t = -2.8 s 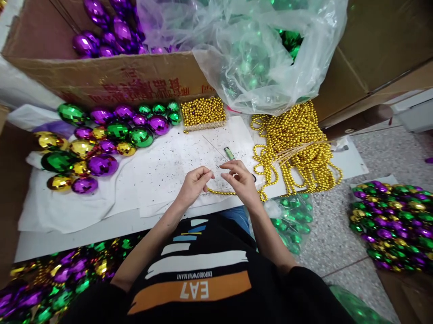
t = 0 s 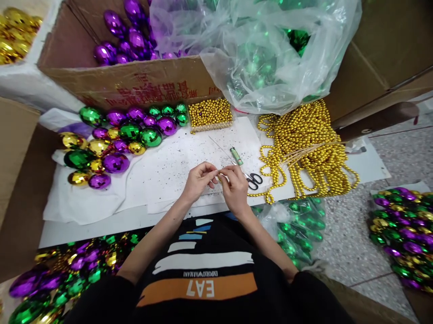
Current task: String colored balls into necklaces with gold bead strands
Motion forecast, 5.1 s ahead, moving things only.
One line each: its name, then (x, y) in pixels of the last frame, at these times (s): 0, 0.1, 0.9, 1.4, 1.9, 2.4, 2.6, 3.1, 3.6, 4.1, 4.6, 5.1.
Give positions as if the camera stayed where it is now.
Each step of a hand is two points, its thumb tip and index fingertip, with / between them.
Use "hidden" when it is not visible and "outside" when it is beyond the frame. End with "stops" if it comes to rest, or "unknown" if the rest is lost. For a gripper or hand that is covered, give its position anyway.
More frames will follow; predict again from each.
gold bead strand: (252, 195) (252, 195) (253, 195) (254, 194) (255, 195) (256, 195) (230, 188) (235, 190) (228, 189) (231, 189) (242, 193) (251, 197)
left hand: (220, 171)/(216, 172) (220, 171)/(216, 172) (219, 176)/(217, 178) (219, 176)/(221, 176) (218, 179)/(221, 180) (219, 176)/(218, 177) (219, 175)/(220, 176) (225, 182)/(224, 184) (220, 176)/(218, 177) (218, 179)/(217, 182) (214, 186)/(216, 183) (215, 174)/(219, 183)
right hand: (222, 173)/(217, 173) (221, 173)/(216, 173) (222, 175)/(219, 178) (223, 175)/(218, 176) (223, 176)/(218, 180) (225, 175)/(223, 178) (227, 171)/(226, 174) (241, 164)/(241, 165) (222, 173)/(224, 170) (237, 168)/(244, 173) (237, 157)/(240, 157) (228, 169)/(226, 168)

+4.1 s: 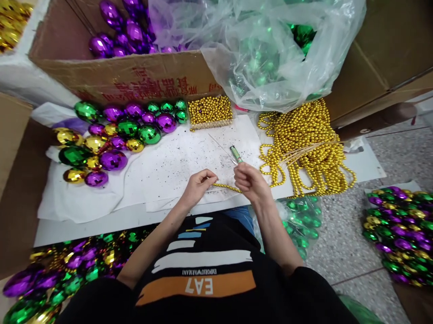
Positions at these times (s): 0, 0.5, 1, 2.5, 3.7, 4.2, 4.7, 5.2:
gold bead strand: (231, 187) (242, 192) (252, 195) (248, 194) (213, 172) (215, 174) (220, 173) (237, 175)
left hand: (217, 177)/(216, 181) (214, 185)/(216, 181) (215, 173)/(219, 181) (189, 177)/(189, 178) (184, 189)/(181, 193) (182, 190)/(182, 180) (164, 164)/(171, 158) (180, 174)/(182, 177)
right hand: (238, 167)/(244, 172) (238, 155)/(241, 155) (230, 167)/(227, 166) (207, 191)/(209, 193) (218, 172)/(216, 173) (227, 176)/(220, 170) (231, 179)/(227, 176) (249, 172)/(249, 175)

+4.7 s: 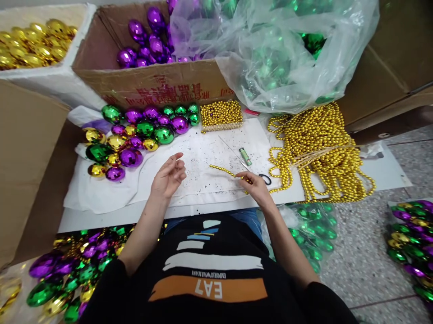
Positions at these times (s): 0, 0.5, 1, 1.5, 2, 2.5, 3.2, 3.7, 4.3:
gold bead strand: (230, 173) (246, 175) (247, 185) (244, 189) (247, 190) (249, 191) (251, 190) (222, 186) (218, 201)
left hand: (178, 160)/(184, 155) (192, 171)/(193, 175) (194, 169)/(194, 173) (197, 170)/(204, 160) (215, 182)/(210, 187) (224, 182)/(219, 188) (217, 183)/(214, 187) (170, 173)/(165, 176) (167, 198)/(168, 197)
right hand: (240, 179)/(237, 176) (259, 172)/(259, 176) (221, 178)/(217, 172) (214, 181)/(211, 183) (213, 182)/(214, 182) (218, 184)/(218, 183) (216, 191)/(216, 183) (265, 201)/(266, 202) (271, 212)/(273, 211)

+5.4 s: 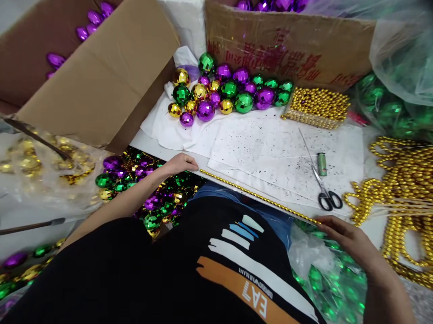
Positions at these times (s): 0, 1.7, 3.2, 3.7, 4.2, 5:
gold bead strand: (254, 194) (250, 190) (250, 189) (256, 191) (276, 183) (285, 182)
right hand: (317, 223)/(315, 221) (322, 224)/(322, 226) (325, 222)/(323, 222) (326, 224)/(322, 222) (367, 225)/(363, 225) outside

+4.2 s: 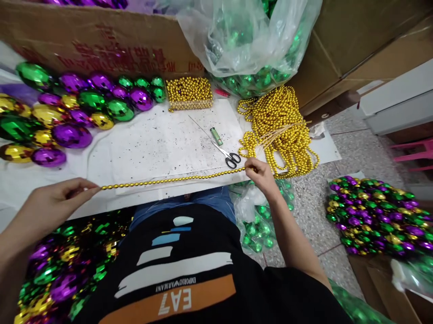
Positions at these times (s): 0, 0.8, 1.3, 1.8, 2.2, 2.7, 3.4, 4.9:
gold bead strand: (177, 179) (172, 178) (168, 143) (174, 145) (171, 144) (156, 146) (165, 144) (165, 144)
black-handled scissors: (229, 157) (229, 157) (229, 157) (229, 157) (229, 157) (229, 157) hidden (212, 187)
left hand: (97, 187)/(98, 190) (186, 163)/(181, 170) (119, 165)/(120, 171) (123, 162)/(129, 165) (129, 157)/(133, 163) (111, 159)/(117, 163) (194, 157)/(193, 161) (192, 165)/(190, 165)
right hand: (246, 170)/(245, 172) (259, 141)/(261, 144) (300, 123)/(306, 121) (292, 127)/(290, 127) (220, 133)/(212, 127) (188, 152)/(188, 158) (195, 156)/(198, 160) (211, 196)/(208, 185)

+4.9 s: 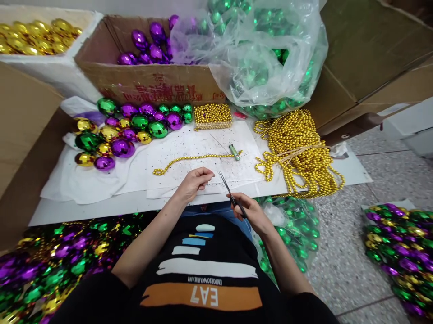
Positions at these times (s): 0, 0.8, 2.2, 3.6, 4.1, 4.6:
gold bead strand: (193, 157) (193, 157) (193, 157) (193, 157) (205, 138) (215, 135)
black-handled scissors: (232, 197) (233, 185) (229, 198) hidden (249, 183) (249, 183)
left hand: (215, 175)/(213, 176) (216, 177)/(214, 178) (224, 181)/(220, 183) unknown
right hand: (231, 206)/(227, 196) (231, 192)/(228, 184) (229, 206)/(224, 199) (220, 160)/(214, 148) (221, 143)/(221, 146) (216, 120)/(210, 120)

